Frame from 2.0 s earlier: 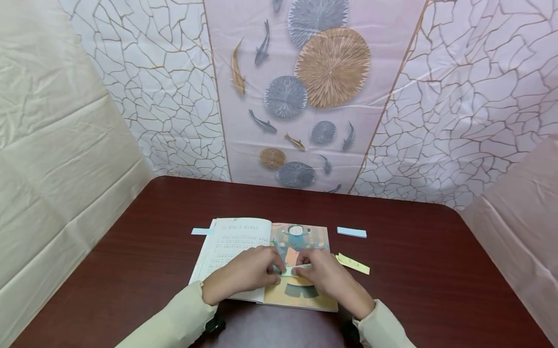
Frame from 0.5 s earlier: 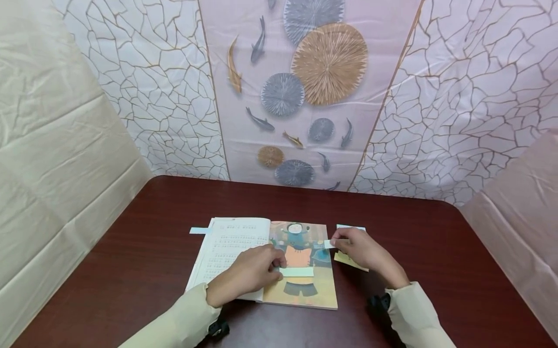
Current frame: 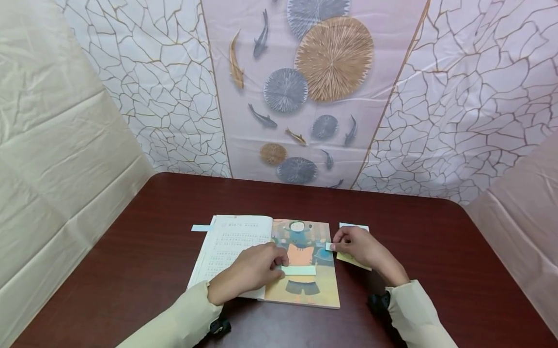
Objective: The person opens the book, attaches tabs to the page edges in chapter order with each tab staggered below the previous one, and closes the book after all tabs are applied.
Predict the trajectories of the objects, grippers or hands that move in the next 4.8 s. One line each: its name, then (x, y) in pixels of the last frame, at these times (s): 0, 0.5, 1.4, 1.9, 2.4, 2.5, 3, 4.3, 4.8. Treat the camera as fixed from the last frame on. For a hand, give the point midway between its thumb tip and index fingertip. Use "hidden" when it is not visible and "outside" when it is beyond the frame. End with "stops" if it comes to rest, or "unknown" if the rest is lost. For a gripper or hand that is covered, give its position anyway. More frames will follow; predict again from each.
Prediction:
single green sticky tab: (337, 246) (336, 250) (332, 250) (331, 248) (331, 249) (331, 248) (334, 244) (323, 246) (323, 246)
green sticky tab pad: (299, 271) (299, 270) (298, 269) (298, 269) (298, 269) (298, 269) (298, 269) (298, 271) (313, 254)
right hand: (337, 246) (338, 248) (335, 251) (335, 250) (334, 250) (336, 249) (337, 245) (303, 273) (319, 255)

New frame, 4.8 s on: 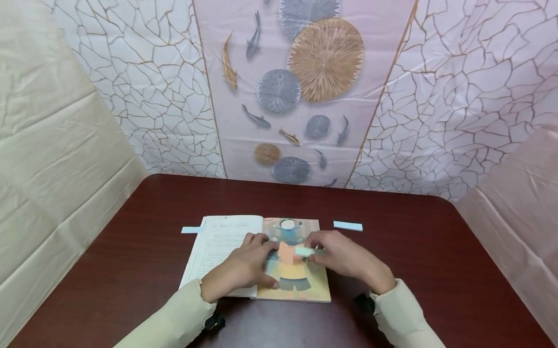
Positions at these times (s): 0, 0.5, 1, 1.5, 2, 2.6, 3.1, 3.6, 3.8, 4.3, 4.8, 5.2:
open textbook: (259, 257) (251, 254) (245, 251) stops
green sticky tab pad: (308, 252) (347, 237) (343, 236) (339, 234) stops
left hand: (286, 264) (276, 263) (269, 260) stops
right hand: (314, 253) (350, 237) (345, 252) (345, 254) (344, 256) (344, 255) (341, 246) (341, 246) (341, 246) (343, 252) (347, 248) (356, 246)

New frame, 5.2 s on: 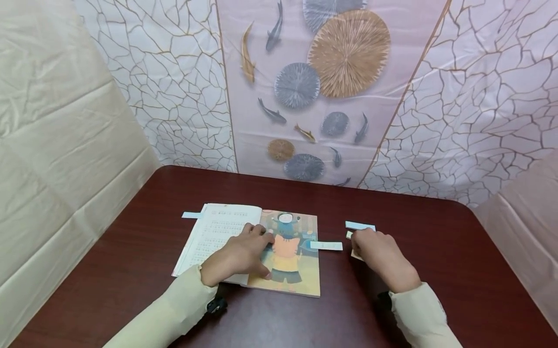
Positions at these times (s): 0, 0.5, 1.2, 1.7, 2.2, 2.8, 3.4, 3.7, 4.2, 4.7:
open textbook: (255, 246) (255, 247) (272, 257) stops
single green sticky tab: (326, 246) (326, 246) (326, 246) (326, 246) (357, 246) hidden hidden hidden (207, 237) (207, 237)
left hand: (279, 259) (280, 260) (302, 269) (301, 268) (302, 261) (299, 227) (227, 241) (222, 246) (263, 241) (274, 249)
right hand: (370, 249) (347, 232) (328, 228) (330, 225) (345, 217) (310, 217) (281, 254) (277, 258) (283, 257) (284, 257)

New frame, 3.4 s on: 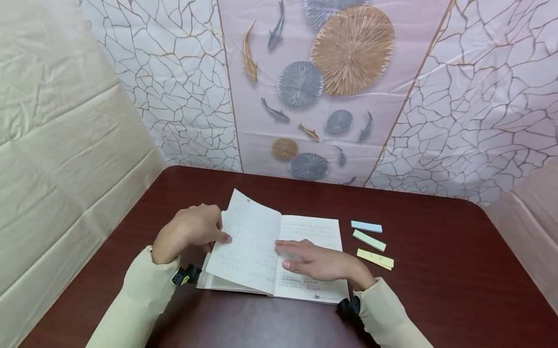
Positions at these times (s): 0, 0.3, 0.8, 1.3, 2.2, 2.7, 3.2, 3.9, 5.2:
open textbook: (277, 254) (277, 254) (277, 256) (277, 256) (285, 259) stops
left hand: (231, 241) (227, 246) (267, 240) (279, 249) (286, 251) (286, 251) (287, 252) (279, 214) (240, 230)
right hand: (284, 253) (281, 258) (287, 257) (288, 257) (335, 231) (335, 228) (335, 215) (298, 247) (296, 264)

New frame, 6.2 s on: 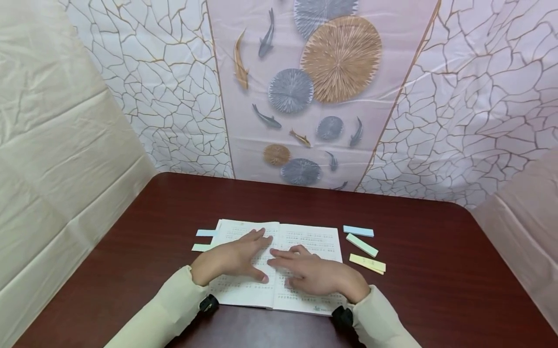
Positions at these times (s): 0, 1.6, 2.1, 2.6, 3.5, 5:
left hand: (277, 257) (275, 261) (276, 260) (280, 260) (241, 240) (271, 261)
right hand: (284, 267) (328, 215) unknown

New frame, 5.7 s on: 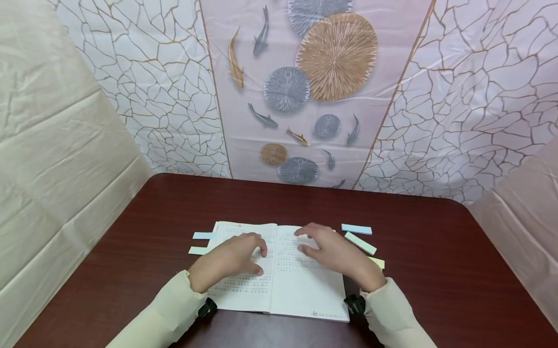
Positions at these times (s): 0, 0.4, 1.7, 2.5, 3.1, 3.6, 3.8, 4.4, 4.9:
left hand: (268, 266) (268, 266) (274, 262) (247, 234) (230, 252) (240, 242) (253, 246) (274, 261) (273, 263)
right hand: (302, 241) (325, 235) (311, 242) (288, 269) (288, 269) (288, 270) (289, 271) (288, 270) (295, 253)

